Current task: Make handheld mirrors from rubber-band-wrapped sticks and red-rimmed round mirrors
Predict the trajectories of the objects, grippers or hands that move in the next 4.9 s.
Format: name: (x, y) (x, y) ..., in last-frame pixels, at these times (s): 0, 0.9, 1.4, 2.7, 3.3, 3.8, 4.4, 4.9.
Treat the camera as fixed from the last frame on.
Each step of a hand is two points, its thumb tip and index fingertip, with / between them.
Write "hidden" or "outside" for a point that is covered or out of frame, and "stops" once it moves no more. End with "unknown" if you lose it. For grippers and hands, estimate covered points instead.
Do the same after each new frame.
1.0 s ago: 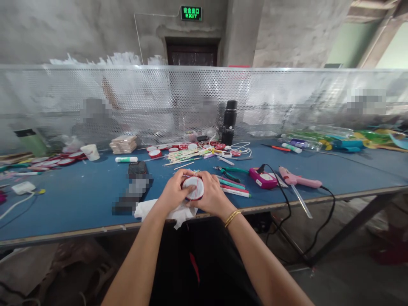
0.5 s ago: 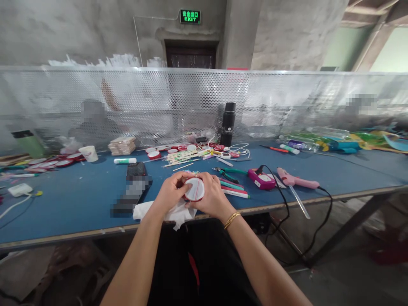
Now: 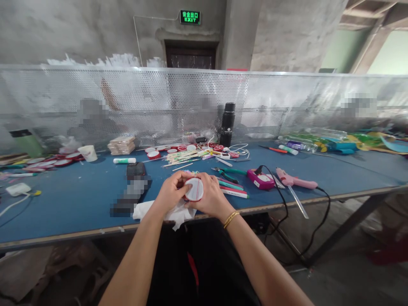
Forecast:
red-rimmed round mirror: (194, 190) (190, 184) (186, 178) (194, 178) (195, 178) (189, 187) (187, 190) (187, 191)
left hand: (194, 185)/(193, 178) (191, 184)/(183, 173) (188, 176)/(182, 169) (193, 189)/(190, 168) (195, 189)/(191, 170) (184, 173)/(186, 176) (181, 173)/(181, 180) (181, 173)/(181, 180)
right hand: (186, 205)/(193, 179) (188, 199)/(190, 184) (194, 188)/(194, 185) (201, 180)/(199, 168) (201, 180)/(199, 169) (195, 186)/(192, 176) (192, 187)/(188, 183) (192, 187)/(188, 183)

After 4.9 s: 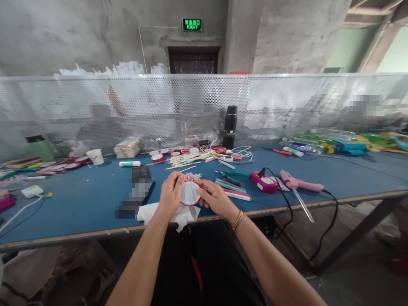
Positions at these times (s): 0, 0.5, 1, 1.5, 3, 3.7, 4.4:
red-rimmed round mirror: (190, 193) (190, 192) (188, 177) (186, 177) (186, 178) (191, 179) (192, 177)
small colored rubber band: hidden hidden hidden hidden (201, 181) (192, 181) (205, 185)
left hand: (184, 175)/(184, 183) (185, 174)/(187, 181) (182, 175)/(182, 179) (179, 176)/(181, 174) (180, 180)/(181, 180) (188, 182)/(189, 186) (188, 182)/(188, 181)
right hand: (194, 190)/(191, 185) (195, 190)/(192, 185) (211, 175)/(209, 174) (208, 178)/(208, 177) (203, 179)/(204, 184) (197, 183)/(199, 188) (197, 195)/(203, 167)

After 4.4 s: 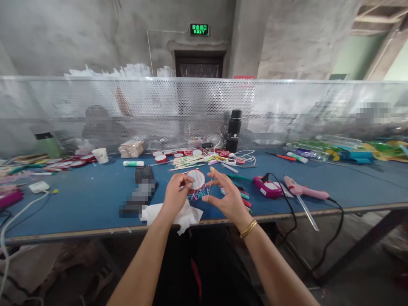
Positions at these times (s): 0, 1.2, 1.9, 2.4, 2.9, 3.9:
red-rimmed round mirror: (196, 179) (199, 187) (197, 183) (197, 184) (198, 185) (207, 185)
left hand: (192, 184)/(192, 183) (195, 184)/(189, 181) (192, 182)/(185, 178) (192, 182)/(185, 178) (192, 183)/(189, 179) (201, 193)/(202, 178)
right hand: (200, 197)/(207, 170) (191, 203)/(200, 179) (189, 202)/(198, 181) (195, 192)/(200, 185) (206, 179)/(203, 174) (212, 178)/(211, 178)

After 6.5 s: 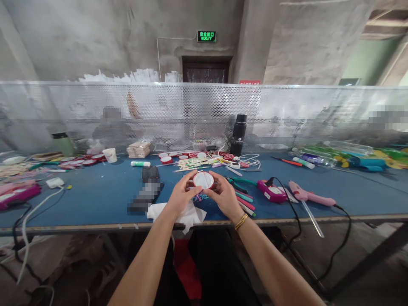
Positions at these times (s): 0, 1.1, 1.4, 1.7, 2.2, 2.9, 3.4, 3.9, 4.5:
red-rimmed round mirror: (203, 180) (204, 181) (204, 181) (203, 180) (201, 184) (201, 186) (201, 191) (201, 191) (199, 188)
left hand: (201, 185)/(197, 171) (202, 188)/(202, 175) (203, 189)/(202, 176) (202, 187)/(199, 172) (198, 182)/(197, 174) (199, 180)/(200, 176) (197, 180)/(200, 181) (196, 180)/(200, 181) (193, 178)/(197, 178)
right hand: (203, 189)/(208, 172) (205, 189)/(208, 173) (205, 189)/(208, 174) (203, 190)/(208, 172) (208, 183)/(208, 183) (209, 183)/(208, 179) (208, 186)/(207, 183) (208, 186)/(207, 184) (206, 188)/(205, 178)

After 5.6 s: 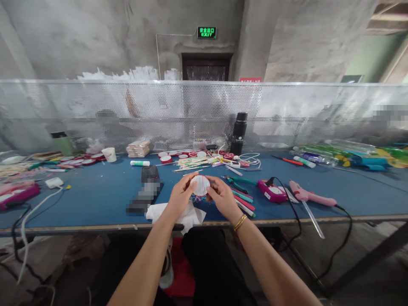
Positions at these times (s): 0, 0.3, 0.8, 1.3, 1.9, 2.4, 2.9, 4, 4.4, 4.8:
red-rimmed round mirror: (200, 185) (200, 187) (201, 195) (201, 197) (200, 188) (205, 184) (203, 181) (199, 192) stops
left hand: (197, 182)/(198, 174) (207, 197)/(199, 175) (203, 209)/(198, 189) (202, 205)/(198, 188) (201, 184)/(198, 190) (206, 199)/(200, 176) (193, 176)/(198, 178) (195, 181)/(198, 183) (196, 182)/(198, 186) (193, 181)/(195, 188)
right hand: (205, 187)/(204, 179) (206, 189)/(205, 177) (205, 197)/(204, 180) unknown

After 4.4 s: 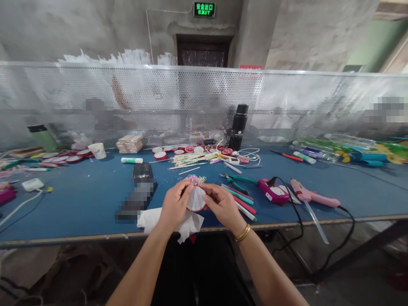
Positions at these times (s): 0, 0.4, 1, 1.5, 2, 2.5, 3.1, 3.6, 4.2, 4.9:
red-rimmed round mirror: (196, 199) (195, 199) (195, 199) (205, 165) (196, 168) stops
left hand: (193, 185)/(195, 189) (190, 184)/(193, 191) (189, 181)/(192, 182) (177, 176)/(183, 176) (180, 177)/(184, 177) (180, 175)/(184, 176) (197, 181)/(199, 183) (197, 190)/(202, 193) (191, 190)/(202, 189) (200, 197)/(202, 198)
right hand: (203, 196)/(198, 187) (197, 203)/(196, 187) (194, 213)/(194, 188) (206, 173)/(203, 159) (203, 170)/(201, 159) (212, 210)/(208, 211) (211, 217)/(206, 217) (210, 207)/(204, 205) (215, 195)/(211, 195) (214, 202)/(210, 205)

